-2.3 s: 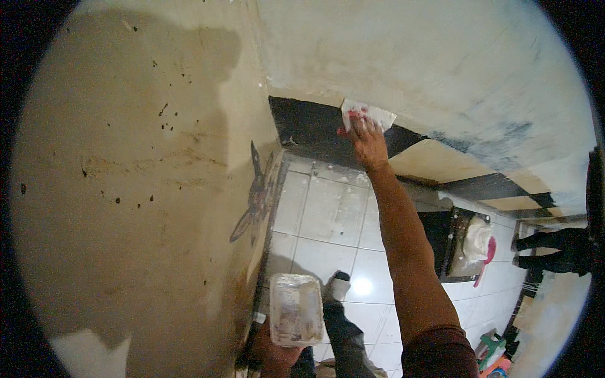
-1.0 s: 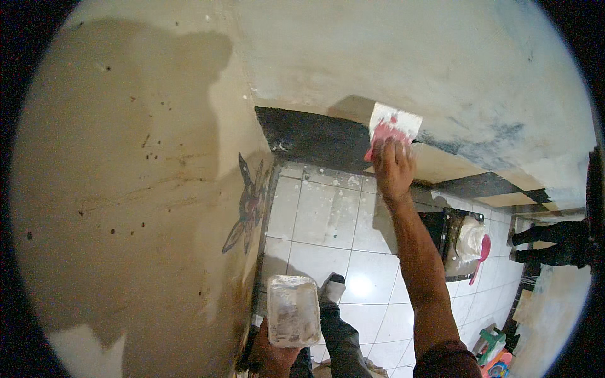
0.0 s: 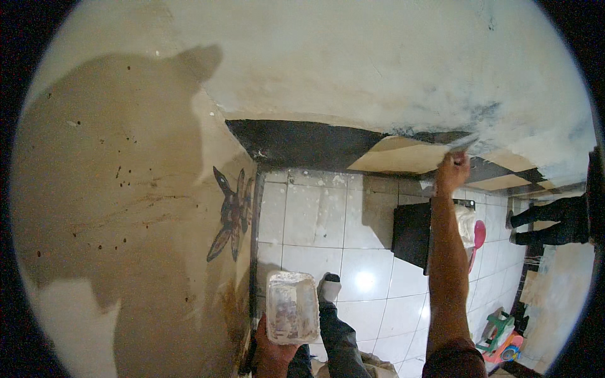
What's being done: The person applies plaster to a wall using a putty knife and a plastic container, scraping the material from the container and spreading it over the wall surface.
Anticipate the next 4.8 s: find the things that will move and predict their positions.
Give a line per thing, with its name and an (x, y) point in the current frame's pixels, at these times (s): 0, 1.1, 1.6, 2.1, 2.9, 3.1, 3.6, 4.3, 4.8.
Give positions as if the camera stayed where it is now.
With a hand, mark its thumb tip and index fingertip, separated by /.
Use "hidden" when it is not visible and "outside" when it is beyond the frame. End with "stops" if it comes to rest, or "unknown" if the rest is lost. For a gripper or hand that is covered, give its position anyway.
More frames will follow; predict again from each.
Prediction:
clear rectangular plastic container: (292, 307) (274, 312) (273, 310) (287, 306) (279, 308) (281, 308) (291, 301) outside outside
red putty knife: (461, 147) (231, 116) (452, 154) (283, 141) (232, 169) (308, 220) (379, 299) hidden hidden
left hand: (268, 314)/(285, 302) (248, 323)/(263, 309) (246, 318)/(263, 305) (262, 319)/(277, 303) (252, 319)/(272, 303) (251, 317)/(270, 302) (252, 308)/(279, 291) outside outside
right hand: (448, 154)/(450, 154) (222, 143)/(224, 119) (439, 156)/(440, 163) (283, 171)/(282, 155) (242, 201)/(241, 182) (305, 239)/(308, 229) (375, 309)/(380, 318) unknown

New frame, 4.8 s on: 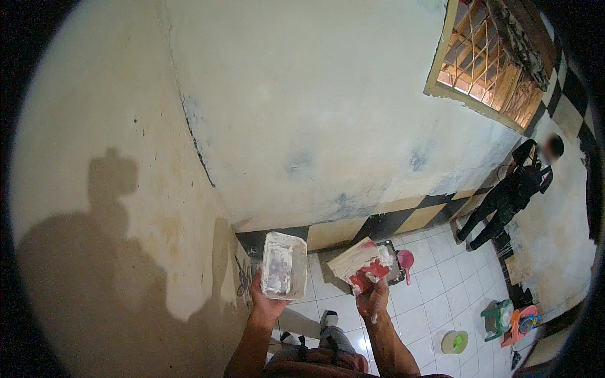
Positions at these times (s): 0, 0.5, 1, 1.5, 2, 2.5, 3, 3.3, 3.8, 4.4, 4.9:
clear rectangular plastic container: (285, 266) (294, 262) (296, 264) (266, 280) (256, 284) (258, 291) (262, 299) (256, 304) (263, 301) (267, 300) (319, 270)
red putty knife: (360, 266) (385, 241) (347, 213) (306, 168) (300, 201) (294, 170) (305, 165) (297, 179) (310, 168) (314, 272) (367, 296)
left hand: (258, 270)/(278, 262) (268, 268)/(289, 256) (278, 272)/(293, 258) (243, 286)/(259, 273) (237, 288)/(252, 279) (236, 296)/(254, 285) (239, 305)/(255, 294) (236, 310)/(251, 299) (241, 307)/(258, 296) (247, 305)/(266, 295) (297, 273)/(316, 264)
right hand: (374, 271)/(372, 262) (395, 247)/(393, 239) (349, 221)/(349, 213) (298, 182)/(300, 182) (296, 212)/(296, 203) (286, 184)/(286, 179) (293, 183)/(291, 178) (290, 200)/(289, 190) (301, 188)/(302, 181) (316, 280)/(315, 274) (374, 296)/(374, 292)

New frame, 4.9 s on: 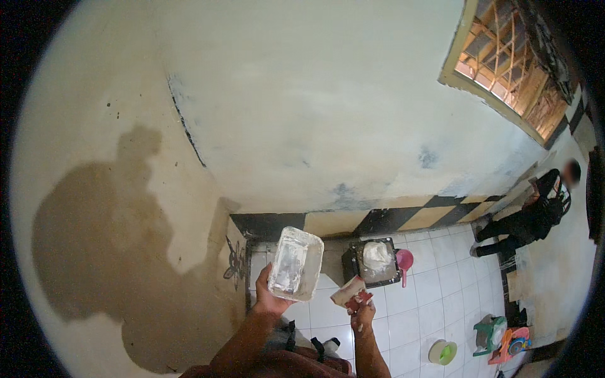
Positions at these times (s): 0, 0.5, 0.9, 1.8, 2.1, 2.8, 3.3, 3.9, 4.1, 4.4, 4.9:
clear rectangular plastic container: (296, 265) (349, 288) (391, 285) (370, 256) (357, 264) (355, 268) (354, 268) (354, 260) (348, 250) (353, 247) (361, 246)
red putty knife: (353, 296) (391, 304) (425, 301) (400, 276) (386, 257) (381, 255) stops
left hand: (271, 264)/(294, 257) (325, 291)/(346, 281) (369, 286)/(386, 278) (355, 259)/(363, 254) (346, 268)/(353, 262) (344, 273)/(350, 266) (343, 273)/(349, 266) (343, 265)/(350, 259) (339, 256)/(344, 248) (344, 252)/(348, 246) (352, 252)/(358, 245)
right hand: (360, 298)/(362, 293) (401, 308)/(401, 303) (434, 308)/(433, 299) (405, 281)/(404, 278) (391, 255)/(390, 255) (385, 253)/(385, 247) (379, 254)/(379, 254) (380, 253)/(379, 254) (383, 257)/(384, 255) stops

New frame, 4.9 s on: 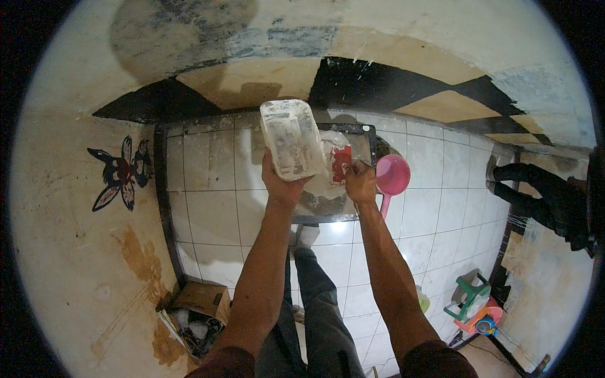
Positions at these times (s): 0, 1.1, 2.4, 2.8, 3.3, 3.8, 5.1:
clear rectangular plastic container: (292, 139) (283, 142) (274, 153) (283, 167) (304, 169) (304, 171) (273, 168)
red putty knife: (337, 163) (339, 163) (347, 178) (355, 179) (332, 172) (340, 172) (359, 174)
left hand: (265, 150)/(287, 135) (260, 155)/(276, 138) (246, 172)/(266, 149) (254, 177)/(275, 164) (274, 176)/(293, 165) (273, 177)/(294, 166) (245, 179)/(264, 163)
right hand: (345, 164)/(348, 164) (349, 166)/(349, 164) (360, 179)/(357, 178) (370, 182)/(366, 179) (341, 178)/(339, 176) (345, 178)/(343, 177) (367, 190)/(370, 183)

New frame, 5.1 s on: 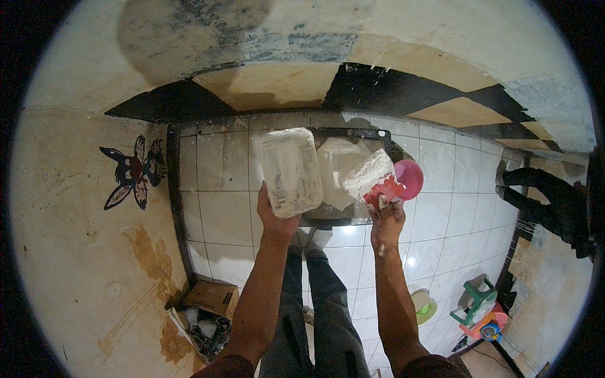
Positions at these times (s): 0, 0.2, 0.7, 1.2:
clear rectangular plastic container: (291, 172) (293, 172) (300, 175) (311, 174)
left hand: (263, 183)/(282, 167) (265, 184)/(284, 168) (273, 183)/(292, 170) (282, 181)/(303, 169)
right hand: (382, 196)/(386, 188) (376, 193)/(379, 186) (382, 198)/(382, 191) (369, 196)/(371, 188)

